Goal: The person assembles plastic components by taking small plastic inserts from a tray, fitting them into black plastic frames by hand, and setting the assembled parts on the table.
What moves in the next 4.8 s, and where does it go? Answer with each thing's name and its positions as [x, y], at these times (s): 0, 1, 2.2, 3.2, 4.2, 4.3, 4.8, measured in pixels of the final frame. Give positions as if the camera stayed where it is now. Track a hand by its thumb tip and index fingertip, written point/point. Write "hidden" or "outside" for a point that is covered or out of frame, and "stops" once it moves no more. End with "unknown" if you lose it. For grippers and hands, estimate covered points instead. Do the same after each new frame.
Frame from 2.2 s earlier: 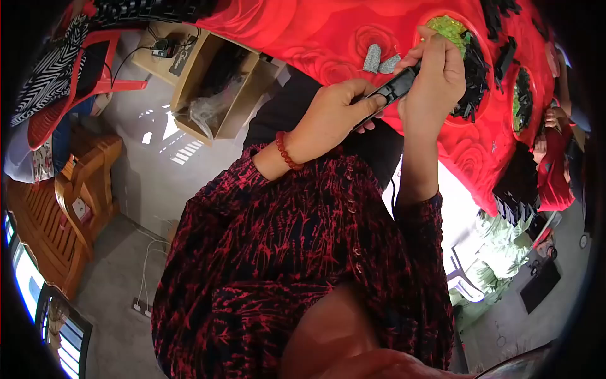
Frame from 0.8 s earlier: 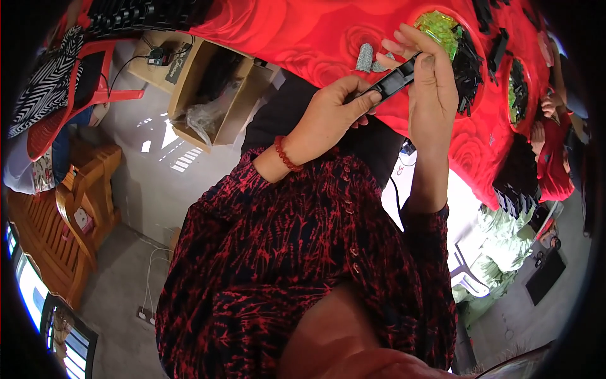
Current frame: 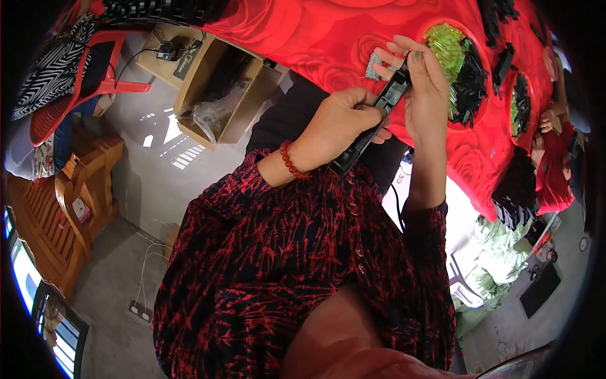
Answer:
long black plastic frame: [373, 117] [360, 104] [360, 106] [355, 95] [358, 86] [360, 81] [358, 68]
left hand: [380, 112]/[383, 113] [362, 83]/[374, 92] [362, 75]/[372, 95] [358, 66]/[369, 83] [356, 54]/[372, 64] [359, 50]/[376, 59] [360, 47]/[366, 55]
right hand: [420, 49]/[397, 41] [387, 91]/[390, 55] [385, 96]/[391, 70] [373, 78]/[378, 76] [373, 80]/[385, 68] [367, 87]/[377, 76] [370, 76]/[373, 69]

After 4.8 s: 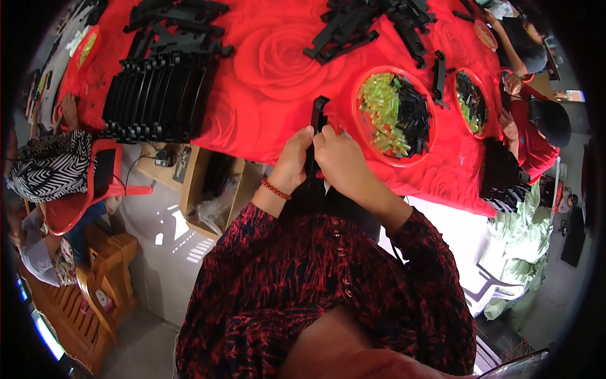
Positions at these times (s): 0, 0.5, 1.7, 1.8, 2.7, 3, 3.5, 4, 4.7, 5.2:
long black plastic frame: [314, 148] [313, 145] [338, 155] [333, 156] [337, 158] [341, 160] [339, 158] [335, 150] [327, 124] [336, 133]
left hand: [311, 128]/[318, 134] [308, 131]/[318, 134] [338, 135]/[349, 147] [334, 134]/[344, 143] [336, 131]/[349, 141] [343, 136]/[355, 149] [343, 135]/[354, 142] [333, 133]/[343, 142] [314, 115]/[333, 110] [331, 141]/[337, 118]
right hand: [325, 152]/[325, 145] [321, 148]/[324, 132] [352, 143]/[353, 145] [345, 149]/[347, 152] [350, 148]/[354, 147] [354, 144]/[358, 150] [347, 158]/[353, 151] [339, 165]/[343, 159] [335, 167]/[334, 151] [351, 147]/[345, 143]

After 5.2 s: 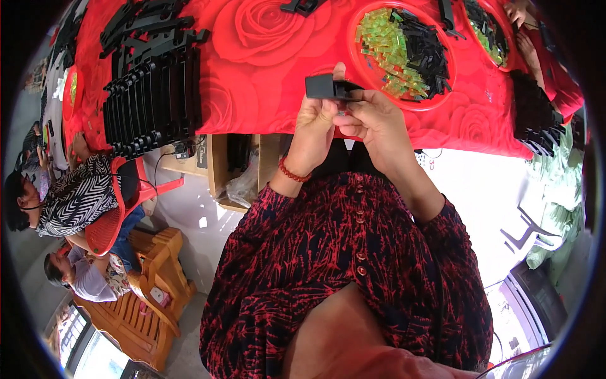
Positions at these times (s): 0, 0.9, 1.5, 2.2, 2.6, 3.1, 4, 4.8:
long black plastic frame: [335, 89] [354, 111] [356, 124] [356, 125] [353, 120] [350, 116] [356, 121] [362, 116]
left hand: [329, 100]/[332, 73] [339, 105]/[346, 125] [343, 111]/[347, 137] [343, 113]/[347, 134] [340, 110]/[348, 129] [336, 104]/[360, 122] [341, 110]/[350, 132] [337, 103]/[370, 127]
right hand: [355, 101]/[349, 97] [375, 108]/[366, 108] [378, 108]/[367, 116] [375, 113]/[366, 117] [382, 112]/[377, 105] [383, 111]/[383, 88] [363, 123]/[376, 85] [414, 109]/[416, 86]

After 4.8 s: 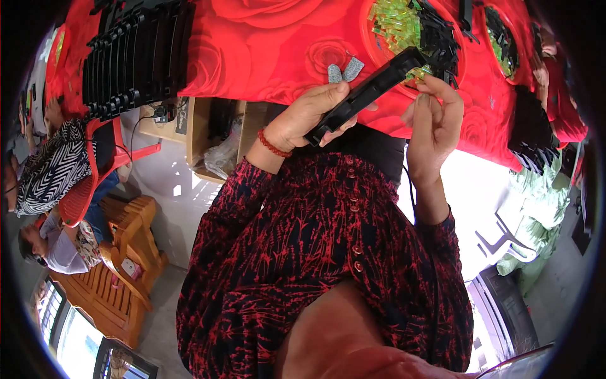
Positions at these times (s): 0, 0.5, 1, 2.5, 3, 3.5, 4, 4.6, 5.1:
long black plastic frame: [365, 95] [368, 101] [362, 106] [359, 143] [382, 63] [378, 78] [373, 88] stops
left hand: [342, 77]/[372, 108] [345, 86]/[368, 112] [349, 86]/[354, 115] [338, 153]/[342, 137] [372, 79]/[374, 66] [374, 80]/[370, 74] [366, 92]/[372, 95] [369, 93]/[378, 99] [369, 96]/[379, 97]
right hand: [424, 98]/[430, 76] [415, 115]/[426, 94] [385, 100]/[384, 80] [379, 167]/[381, 142] [382, 107]/[393, 92] [374, 115]/[374, 100] [371, 131]/[375, 112] [368, 139]/[378, 116] [375, 132]/[377, 122]

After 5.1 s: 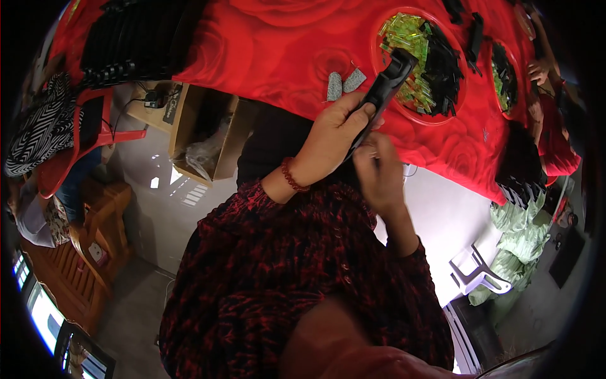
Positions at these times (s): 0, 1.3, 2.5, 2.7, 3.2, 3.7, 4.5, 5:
long black plastic frame: [373, 104] [383, 140] [370, 150] [374, 149] [381, 143] [380, 139] stops
left hand: [370, 108]/[379, 111] [379, 146]/[380, 150] [368, 164]/[381, 149] [361, 178]/[380, 149] [357, 168]/[373, 142] [361, 152]/[363, 147] [357, 153]/[357, 139] [363, 152]/[361, 141]
right hand: [369, 147]/[373, 138] [448, 93]/[403, 86] [425, 86]/[394, 85] [437, 84]/[403, 82] [458, 86]/[424, 78] [456, 87]/[421, 78] [455, 91]/[421, 80] [445, 92]/[409, 83]

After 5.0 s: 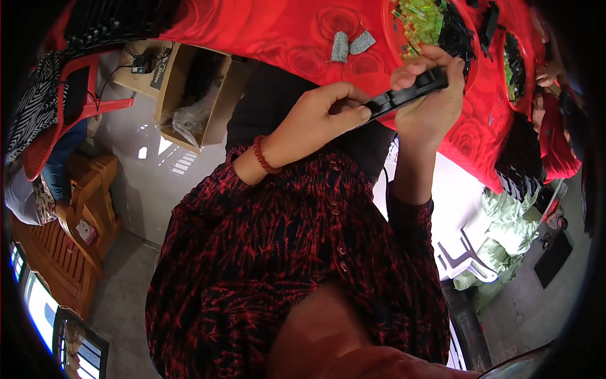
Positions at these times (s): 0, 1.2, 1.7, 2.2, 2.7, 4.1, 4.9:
long black plastic frame: [386, 102] [375, 108] [378, 115] [380, 121] [383, 120] [349, 82] [357, 77]
left hand: [368, 118]/[365, 106] [369, 115]/[364, 98] [375, 124]/[363, 121] [374, 128]/[366, 123] [377, 122]/[385, 130] [340, 72]/[340, 85] [346, 76]/[358, 80]
right hand: [463, 64]/[424, 49] [445, 57]/[403, 50] [446, 57]/[402, 52] [449, 67]/[397, 61] [452, 62]/[407, 55] [355, 88]/[357, 77] [354, 105]/[370, 78]

